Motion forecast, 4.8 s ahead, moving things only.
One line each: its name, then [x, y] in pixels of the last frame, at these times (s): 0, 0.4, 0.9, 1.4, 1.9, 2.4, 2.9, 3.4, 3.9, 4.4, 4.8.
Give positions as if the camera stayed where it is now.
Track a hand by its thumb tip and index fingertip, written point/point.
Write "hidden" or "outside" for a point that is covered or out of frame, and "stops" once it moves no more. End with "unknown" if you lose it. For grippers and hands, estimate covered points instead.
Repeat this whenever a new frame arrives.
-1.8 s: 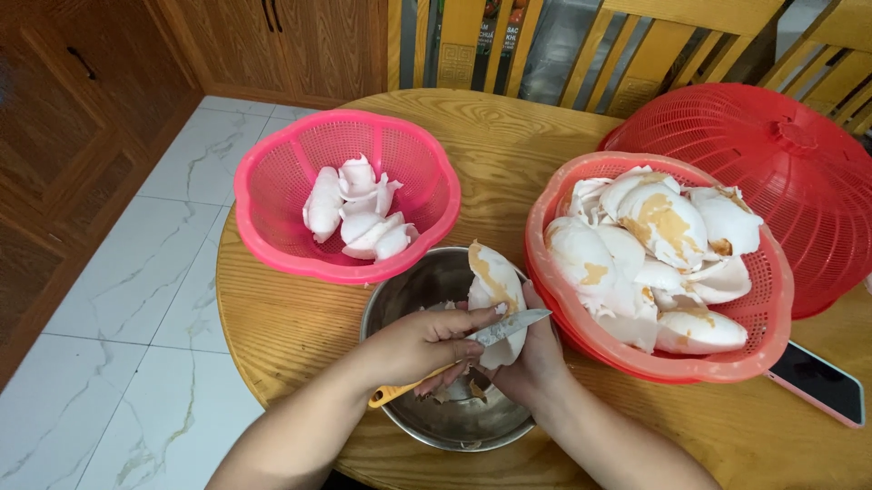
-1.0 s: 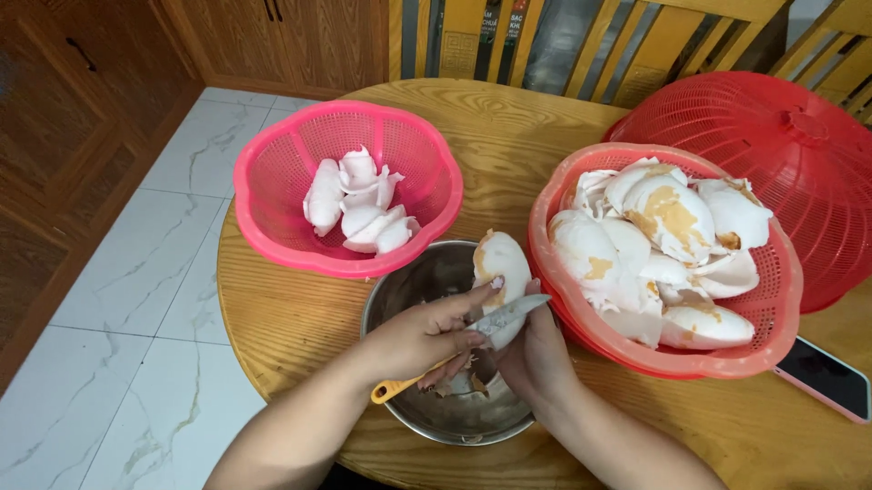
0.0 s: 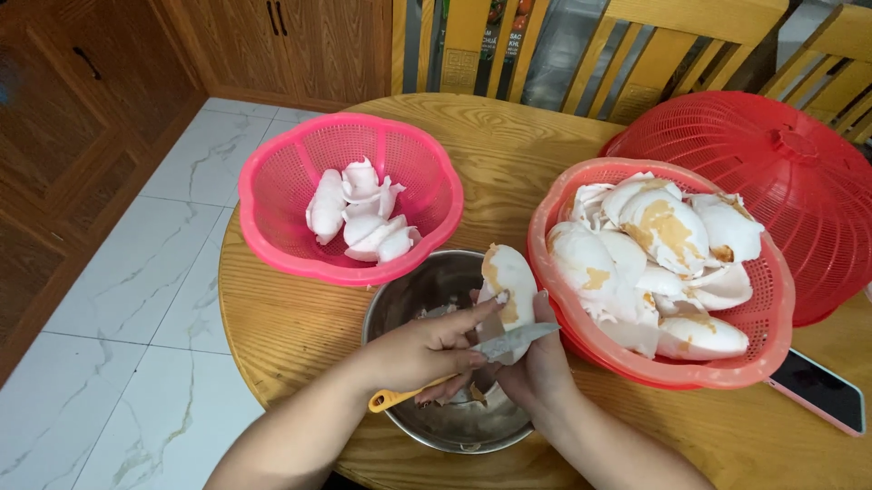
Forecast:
paring knife with yellow handle: [466, 359] [465, 352] [460, 341] [460, 342] [464, 354] [460, 342] [465, 359] [465, 348] stops
left hand: [479, 359]/[505, 302] [478, 350]/[506, 304] [475, 335]/[504, 301] [472, 336]/[501, 302] [478, 352]/[508, 307] [475, 336]/[504, 305] [481, 357]/[503, 292] [477, 342]/[503, 297] [475, 335]/[500, 306] [476, 350]/[502, 300] [474, 343]/[502, 303]
right hand: [544, 291]/[485, 291] [535, 293]/[486, 287] [518, 290]/[481, 295] [535, 286]/[490, 284] [535, 293]/[483, 285] [524, 291]/[481, 289] [533, 293]/[494, 278] [530, 293]/[491, 283] [520, 293]/[493, 286] [535, 295]/[490, 283] [523, 298]/[485, 286]

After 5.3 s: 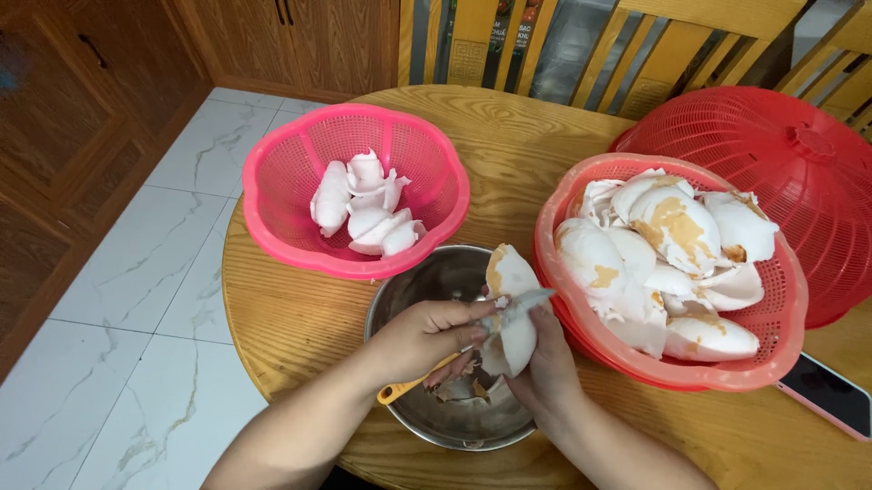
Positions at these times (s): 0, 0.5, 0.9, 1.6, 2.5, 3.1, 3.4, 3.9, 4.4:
curved white piece of coconut flesh: [511, 309] [508, 317] [515, 310] [511, 313] [519, 311] [511, 321] [513, 324] [512, 327] [512, 332]
left hand: [481, 332]/[509, 305] [473, 324]/[495, 289] [480, 348]/[507, 293] [481, 333]/[508, 303] [480, 344]/[507, 296] [469, 318]/[492, 284] [477, 345]/[501, 288] [478, 348]/[509, 307] [477, 343]/[508, 307]
right hand: [530, 302]/[500, 281] [525, 309]/[495, 285] [535, 298]/[502, 282] [525, 308]/[509, 277] [536, 314]/[506, 279] [540, 311]/[497, 279] [538, 308]/[499, 290] [539, 297]/[515, 268] [526, 301]/[508, 270]

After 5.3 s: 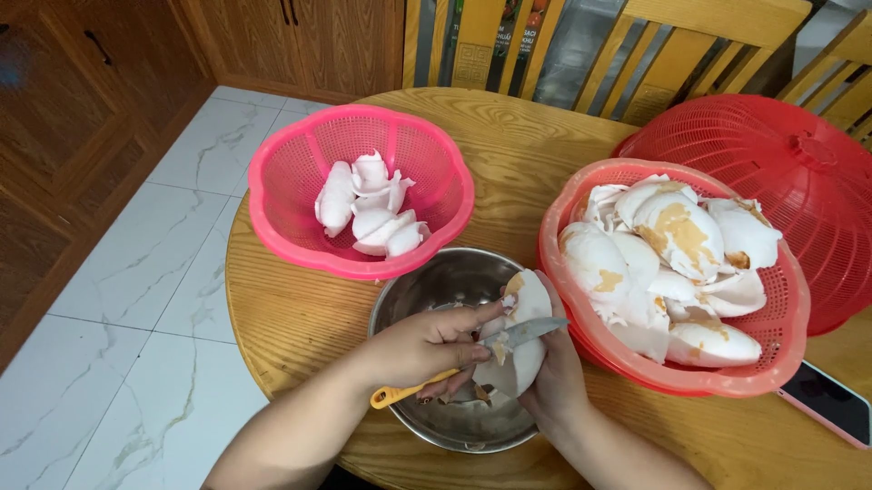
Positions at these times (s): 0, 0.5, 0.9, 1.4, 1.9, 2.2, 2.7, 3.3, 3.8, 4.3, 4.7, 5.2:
curved white piece of coconut flesh: [518, 332] [513, 339] [518, 338] [513, 348] [516, 333] [515, 336] [513, 342] [511, 352] [511, 348] [512, 359] stops
left hand: [482, 355]/[513, 305] [480, 344]/[510, 313] [482, 358]/[510, 293] [477, 351]/[511, 308] [483, 366]/[513, 308] [480, 357]/[512, 315] [480, 359]/[510, 296] [477, 350]/[507, 299] [474, 362]/[504, 294] [471, 361]/[506, 305] [473, 348]/[507, 311] [473, 370]/[507, 302]
right hand: [542, 308]/[532, 273] [540, 327]/[523, 277] [541, 321]/[520, 280] [539, 333]/[502, 301] [553, 313]/[507, 291] [543, 307]/[521, 279] [535, 312]/[520, 280] [541, 332]/[510, 295] [544, 334]/[499, 301] [541, 334]/[494, 314] [539, 334]/[489, 320] [547, 327]/[495, 313]

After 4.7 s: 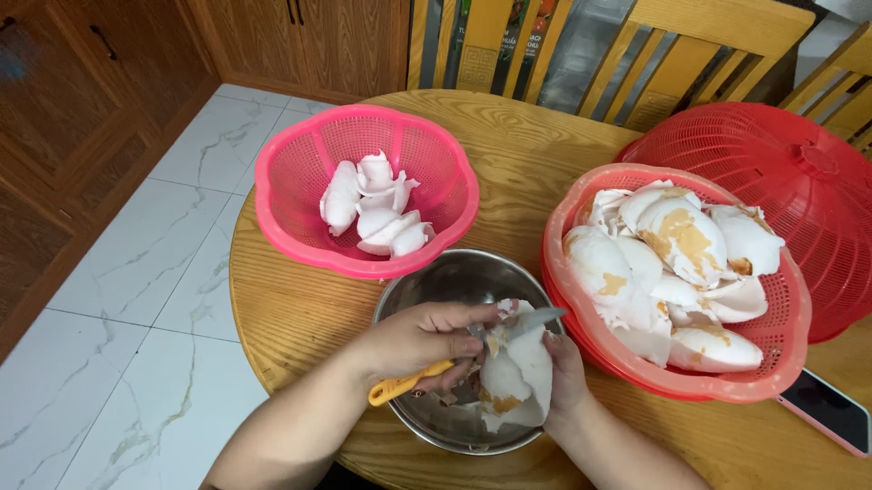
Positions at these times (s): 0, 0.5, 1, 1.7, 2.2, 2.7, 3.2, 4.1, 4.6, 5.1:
paring knife with yellow handle: [469, 348] [473, 367] [470, 355] [462, 339] [459, 328] [461, 326] [460, 311] [469, 334] [477, 357] [475, 340]
curved white piece of coconut flesh: [518, 365] [522, 361] [522, 376] [516, 354] [532, 325] [531, 326] [533, 325] [520, 337] [520, 322] [514, 331]
left hand: [479, 348]/[514, 312] [479, 369]/[514, 303] [477, 357]/[517, 317] [475, 336]/[507, 298] [469, 316]/[494, 302] [469, 318]/[496, 278] [482, 343]/[482, 343] [477, 330]/[510, 304] [487, 356]/[520, 304] [483, 335]/[514, 307]
right hand: [544, 335]/[495, 321] [551, 328]/[500, 313] [542, 335]/[498, 315] [530, 335]/[498, 303] [561, 292]/[539, 280] [562, 292]/[539, 281] [559, 292]/[542, 273] [534, 292]/[511, 273] [565, 292]/[530, 266] [555, 298]/[522, 275]

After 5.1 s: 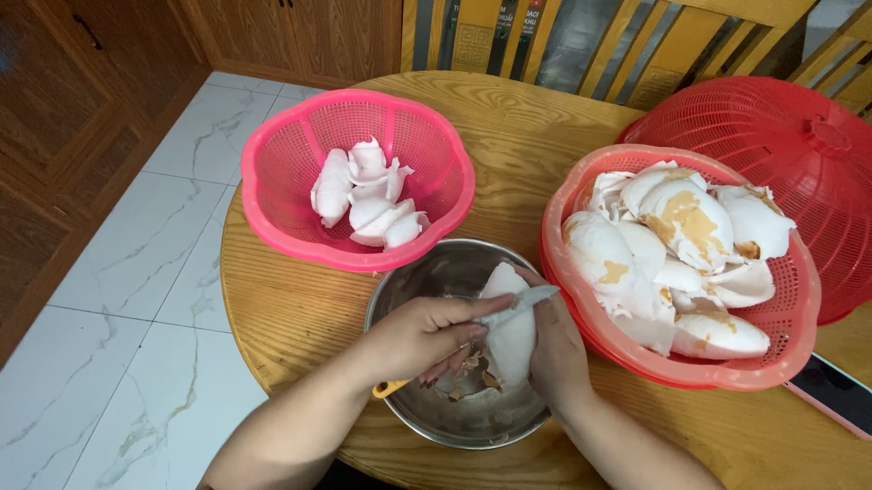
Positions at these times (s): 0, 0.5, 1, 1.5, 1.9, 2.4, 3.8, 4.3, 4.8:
paring knife with yellow handle: [467, 335] [473, 352] [470, 351] [471, 347] [470, 353] [468, 338] [473, 358] [475, 357] [472, 347]
curved white piece of coconut flesh: [508, 324] [518, 314] [517, 318] [515, 320] [517, 319] [513, 326] [518, 308] [515, 312] [512, 324]
left hand: [474, 330]/[507, 299] [481, 350]/[518, 306] [479, 349]/[517, 304] [480, 343]/[517, 307] [479, 351]/[517, 306] [475, 336]/[511, 304] [481, 358]/[522, 308] [484, 357]/[522, 318] [483, 345]/[516, 322]
right hand: [550, 288]/[516, 265] [553, 278]/[522, 257] [560, 283]/[530, 264] [553, 279]/[522, 261] [554, 280]/[524, 259] [547, 284]/[520, 268] [536, 268]/[488, 263] [526, 283]/[492, 257] [520, 292]/[483, 266]

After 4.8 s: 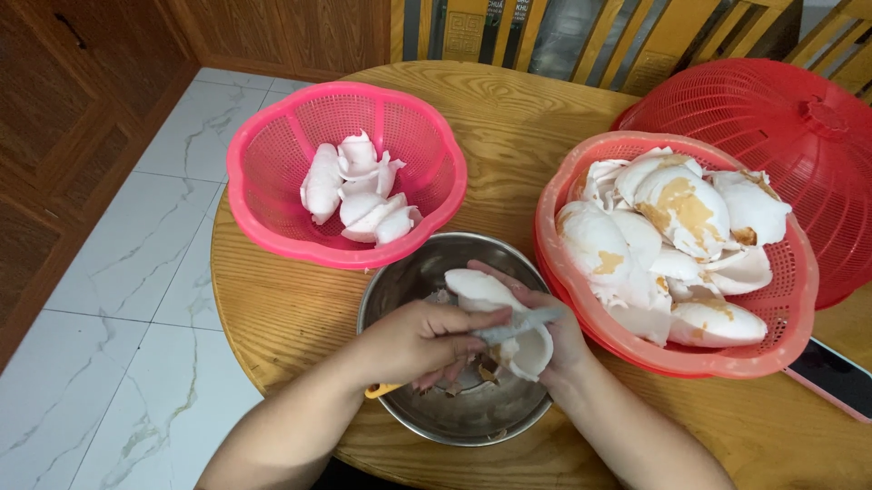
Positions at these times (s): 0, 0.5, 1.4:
right hand: [514, 286]/[477, 260] [529, 281]/[489, 259] [532, 285]/[493, 249]

